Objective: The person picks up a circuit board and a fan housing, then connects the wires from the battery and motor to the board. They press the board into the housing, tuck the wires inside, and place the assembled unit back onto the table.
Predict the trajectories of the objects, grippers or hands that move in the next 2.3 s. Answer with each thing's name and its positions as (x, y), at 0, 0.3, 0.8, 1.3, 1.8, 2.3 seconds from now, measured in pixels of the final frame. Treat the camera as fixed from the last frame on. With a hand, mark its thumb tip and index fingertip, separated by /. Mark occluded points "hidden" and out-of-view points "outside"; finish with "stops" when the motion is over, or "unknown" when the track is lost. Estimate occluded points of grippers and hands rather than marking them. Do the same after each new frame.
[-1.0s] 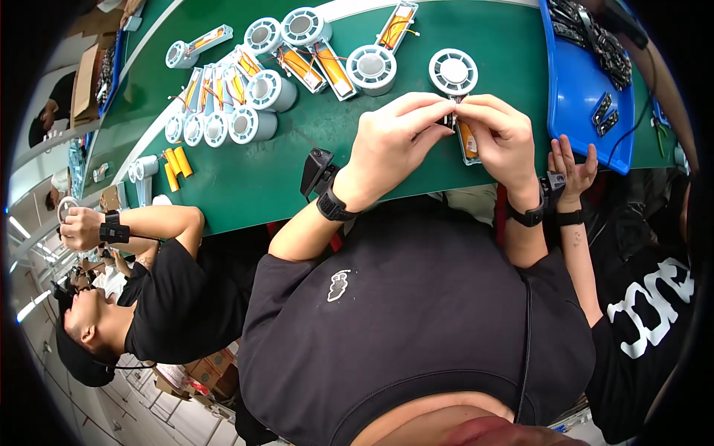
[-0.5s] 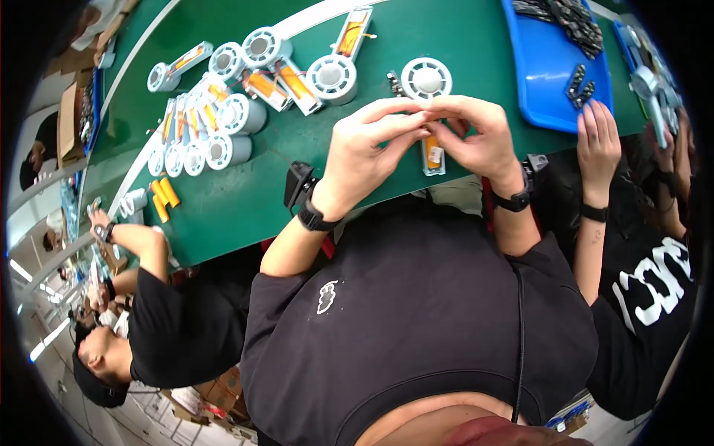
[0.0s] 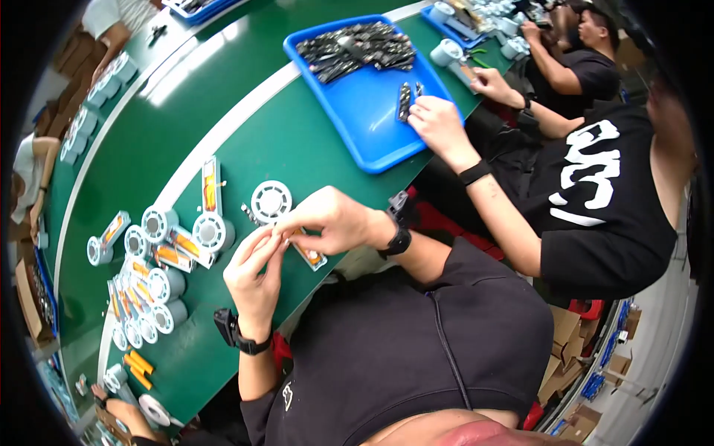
right hand: (291, 239)/(276, 232) (291, 241)/(280, 235) (293, 239)/(282, 232) (288, 239)/(276, 229) (290, 241)/(266, 225) (309, 245)/(274, 226)

